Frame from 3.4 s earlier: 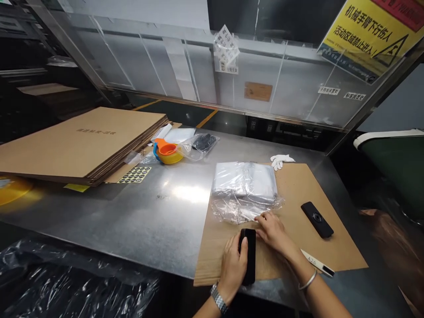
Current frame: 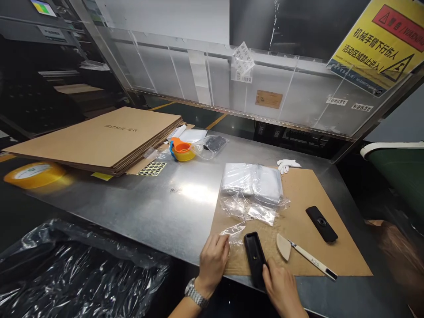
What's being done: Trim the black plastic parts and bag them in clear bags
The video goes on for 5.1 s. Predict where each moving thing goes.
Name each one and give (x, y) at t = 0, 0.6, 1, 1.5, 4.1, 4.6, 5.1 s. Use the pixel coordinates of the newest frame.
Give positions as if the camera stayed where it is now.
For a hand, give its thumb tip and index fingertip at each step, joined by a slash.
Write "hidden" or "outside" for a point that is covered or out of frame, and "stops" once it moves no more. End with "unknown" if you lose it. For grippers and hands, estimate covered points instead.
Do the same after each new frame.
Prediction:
black plastic shell: (256, 260) (253, 286) (250, 282) (249, 273) hidden hidden hidden
clear plastic bag: (233, 235) (239, 240) (241, 252) (247, 263) hidden hidden hidden
black plastic shell: hidden hidden hidden hidden outside outside (265, 250)
left hand: (226, 241)/(231, 238) (234, 253)/(241, 251) (245, 271)/(253, 267) (240, 266)/(246, 266) unknown
right hand: (262, 265)/(264, 274) (264, 283)/(266, 301) (259, 284)/(255, 279) (259, 261)/(260, 278) outside outside unknown

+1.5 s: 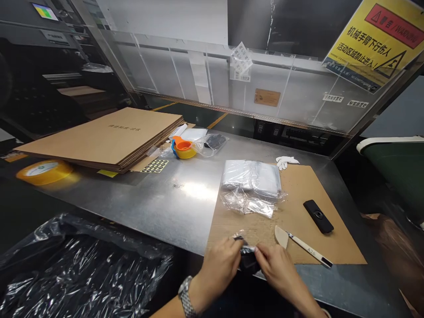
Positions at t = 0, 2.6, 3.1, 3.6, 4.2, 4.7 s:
black plastic shell: hidden outside outside (262, 236) (253, 270) (252, 283)
beige wedge-shaped pad: (282, 237) (282, 237) (282, 237) (282, 237) (273, 238) (257, 282)
right hand: (257, 248)/(258, 263) outside outside unknown

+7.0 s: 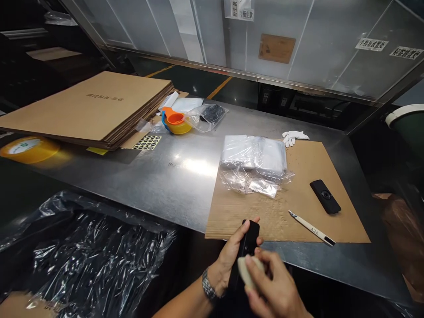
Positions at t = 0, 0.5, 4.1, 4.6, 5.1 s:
black plastic shell: (244, 253) (240, 245) (222, 233) (217, 238) (221, 236)
beige wedge-shaped pad: (248, 270) (260, 273) (280, 220) stops
utility knife: (311, 228) (311, 228) (251, 284) (248, 286) (250, 281)
left hand: (247, 219)/(256, 217) (237, 217)/(249, 220) (200, 224)/(209, 201) (189, 238)/(198, 208) (196, 233)/(205, 206)
right hand: (255, 285)/(245, 261) (270, 281)/(261, 264) (256, 290)/(246, 272) (256, 282)/(248, 270) (255, 286)/(251, 267)

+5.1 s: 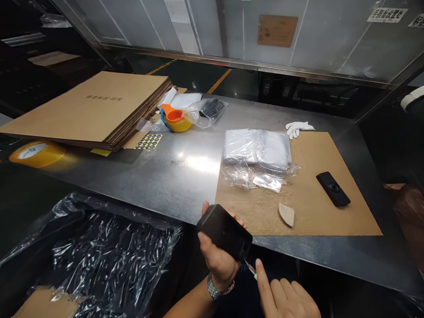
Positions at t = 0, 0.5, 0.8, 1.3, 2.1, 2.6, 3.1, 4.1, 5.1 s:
black plastic shell: (225, 233) (234, 230) (235, 232) (236, 233) (239, 234) (238, 235) (243, 233) (267, 272) (256, 252)
utility knife: (257, 277) (276, 261) (272, 269) (272, 270) (274, 266) (274, 270) (305, 228) (324, 226) (324, 226)
left hand: (199, 231)/(207, 203) (216, 211)/(226, 196) (216, 211)/(227, 196) (217, 213)/(227, 196) (225, 210)/(233, 197) (221, 217)/(229, 198) (232, 208)/(248, 207) (261, 233)/(281, 261) (249, 221)/(258, 216)
right hand: (263, 282)/(258, 263) (286, 269)/(273, 253) (276, 274)/(270, 252) (276, 274)/(270, 255) (281, 270)/(273, 262) (269, 268)/(269, 288) (302, 228)/(295, 227) (267, 252)/(267, 227) (263, 267)/(259, 245)

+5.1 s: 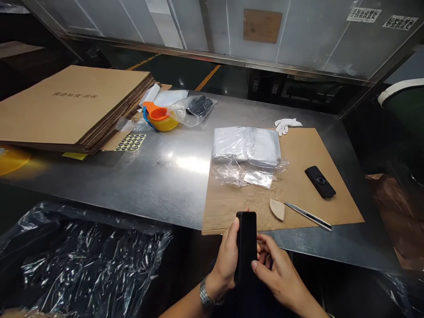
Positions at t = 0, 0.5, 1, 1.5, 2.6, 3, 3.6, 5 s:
black plastic shell: (246, 248) (248, 262) (245, 232) (254, 210) (252, 219) (252, 219) (252, 219) (258, 232)
clear plastic bag: hidden hidden hidden (255, 179) (267, 179) (269, 180) (259, 194) (251, 212)
left hand: (240, 218)/(249, 213) (249, 226)/(268, 252) (244, 208)/(255, 217) (249, 199)/(246, 186) (264, 184)/(267, 186) (260, 186)/(261, 188) (244, 190)/(249, 185) (254, 227)/(259, 223)
right hand: (254, 262)/(251, 240) (265, 223)/(267, 240) (284, 207)/(280, 205) (259, 184)/(260, 184) (272, 178)/(267, 179) (280, 179)/(276, 182) (266, 205)/(266, 201) (269, 240)/(266, 236)

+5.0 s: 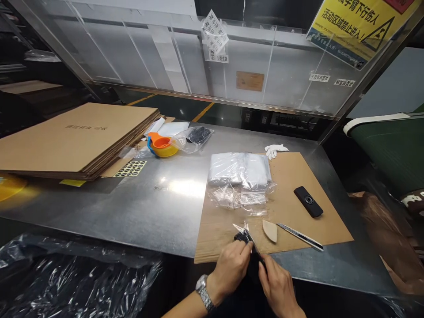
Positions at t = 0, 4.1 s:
left hand: (247, 250)/(252, 246) (243, 229)/(263, 233)

